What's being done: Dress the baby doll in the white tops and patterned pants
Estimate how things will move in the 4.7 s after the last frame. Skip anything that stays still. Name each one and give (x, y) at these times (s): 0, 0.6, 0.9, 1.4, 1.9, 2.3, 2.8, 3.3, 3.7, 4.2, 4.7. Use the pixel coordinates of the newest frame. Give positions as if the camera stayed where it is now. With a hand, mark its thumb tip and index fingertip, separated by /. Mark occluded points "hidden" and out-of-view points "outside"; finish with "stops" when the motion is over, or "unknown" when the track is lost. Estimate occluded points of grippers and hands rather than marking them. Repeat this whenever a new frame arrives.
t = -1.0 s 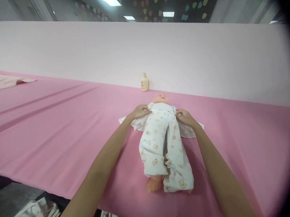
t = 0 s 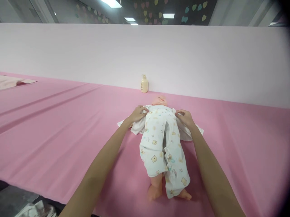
patterned pants: (162, 145) (165, 155) stops
white patterned long-sleeved top: (139, 125) (141, 121) (152, 126) (156, 123) (164, 119) (161, 114) (162, 115) (161, 117) (161, 117) (162, 117) (162, 119)
left hand: (148, 113)/(149, 112) (148, 105)/(148, 101) (164, 118)/(166, 109) (161, 112)/(165, 110) (163, 118)/(163, 114) (157, 125)/(160, 126) (157, 127)/(158, 131) (168, 136)/(163, 140) (168, 137)/(166, 138) (168, 137)/(166, 137) (159, 110)/(160, 115)
right hand: (176, 115)/(175, 114) (175, 115)/(175, 115) (181, 112)/(181, 114) (184, 106)/(186, 103) (166, 108)/(165, 106) (174, 124)/(174, 124) (172, 118)/(173, 119) (173, 109)/(173, 111) (168, 112)/(174, 116) (181, 116)/(178, 116) (172, 105)/(171, 106)

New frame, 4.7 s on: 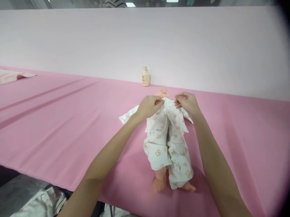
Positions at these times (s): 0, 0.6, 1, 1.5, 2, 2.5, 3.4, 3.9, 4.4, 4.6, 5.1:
left hand: (162, 103)/(162, 108) (162, 98)/(160, 99) (163, 101)/(164, 99) (161, 99)/(163, 98) (162, 100)/(163, 98) (162, 100)/(163, 98) (161, 100)/(163, 97) (165, 105)/(166, 106) (164, 107)/(167, 107) (163, 106)/(166, 105) (164, 105)/(166, 101)
right hand: (176, 98)/(174, 99) (166, 99)/(164, 102) (169, 99)/(165, 96) (167, 98)/(163, 97) (164, 101)/(163, 96) (165, 101)/(165, 97) (165, 100)/(164, 100) (169, 105)/(167, 104) (171, 106)/(166, 102) (172, 106)/(166, 100) (168, 107)/(164, 102)

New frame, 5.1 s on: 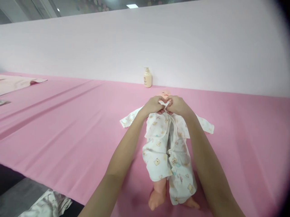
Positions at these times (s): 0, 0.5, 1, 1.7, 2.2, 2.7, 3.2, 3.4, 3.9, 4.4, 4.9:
left hand: (165, 108)/(167, 103) (164, 109)/(167, 101) (165, 107)/(166, 99) (162, 110)/(166, 104) (167, 124)/(167, 121) (165, 123)/(167, 121) (169, 123)/(170, 122) (171, 117)/(171, 116) (170, 119)/(170, 118) (168, 119)/(169, 110) (168, 121)/(169, 113)
right hand: (170, 110)/(165, 104) (169, 111)/(165, 104) (167, 107)/(169, 104) (166, 107)/(167, 105) (168, 121)/(177, 122) (168, 127)/(175, 125) (176, 121)/(182, 120) (172, 119)/(176, 119) (175, 119)/(173, 122) (172, 124)/(171, 123) (171, 123)/(170, 123)

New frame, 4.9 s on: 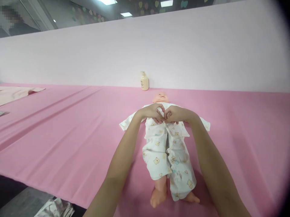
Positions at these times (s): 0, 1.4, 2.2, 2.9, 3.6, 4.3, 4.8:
left hand: (165, 121)/(166, 113) (165, 129)/(166, 118) (155, 147)/(153, 131) (145, 139)/(148, 135) (146, 144)/(146, 144) (159, 102)/(161, 102) (159, 104)/(161, 104)
right hand: (168, 123)/(167, 123) (163, 122)/(168, 119) (175, 142)/(176, 131) (184, 141)/(185, 135) (185, 140)/(183, 136) (164, 103)/(160, 102) (162, 104)/(161, 104)

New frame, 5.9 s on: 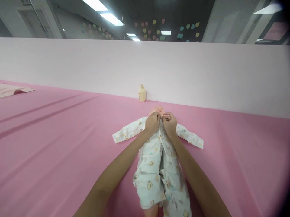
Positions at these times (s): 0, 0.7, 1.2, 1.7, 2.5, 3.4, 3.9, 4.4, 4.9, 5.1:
left hand: (159, 115)/(161, 117) (158, 116)/(158, 120) (158, 125)/(155, 128) (158, 122)/(159, 125) (157, 123)/(154, 127) (159, 139)/(158, 140) (160, 137)/(158, 138) (162, 135)/(159, 136) (162, 134)/(163, 136) (164, 131)/(165, 133)
right hand: (163, 117)/(164, 115) (162, 122)/(161, 123) (160, 125)/(161, 125) (161, 124)/(161, 125) (163, 125)/(164, 130) (162, 138)/(163, 139) (164, 138)/(164, 139) (167, 136)/(163, 135) (162, 132)/(162, 130) (164, 131)/(161, 125)

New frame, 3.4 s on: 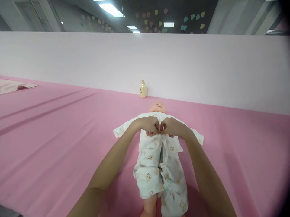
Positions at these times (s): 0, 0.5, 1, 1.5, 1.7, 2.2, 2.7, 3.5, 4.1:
patterned pants: (160, 169) (160, 169) (160, 169) (160, 169) (160, 169) (160, 169) (160, 169) (160, 176) (158, 204)
white patterned long-sleeved top: (160, 135) (160, 135) (160, 133) (160, 133) (159, 133) (178, 128) (182, 134) (181, 130) (181, 130)
left hand: (158, 135)/(157, 135) (160, 132)/(158, 133) (162, 130)/(159, 131) (161, 129)/(162, 131) (163, 126)/(164, 128) (148, 122)/(148, 119) (155, 122)/(149, 122) (158, 138)/(161, 122) (154, 144)/(152, 139)
right hand: (162, 134)/(163, 134) (164, 133)/(164, 135) (166, 132)/(163, 130) (161, 128)/(162, 126) (163, 126)/(161, 121) (184, 123)/(180, 118) (174, 120)/(174, 116) (161, 128)/(164, 129) (164, 147)/(165, 145)

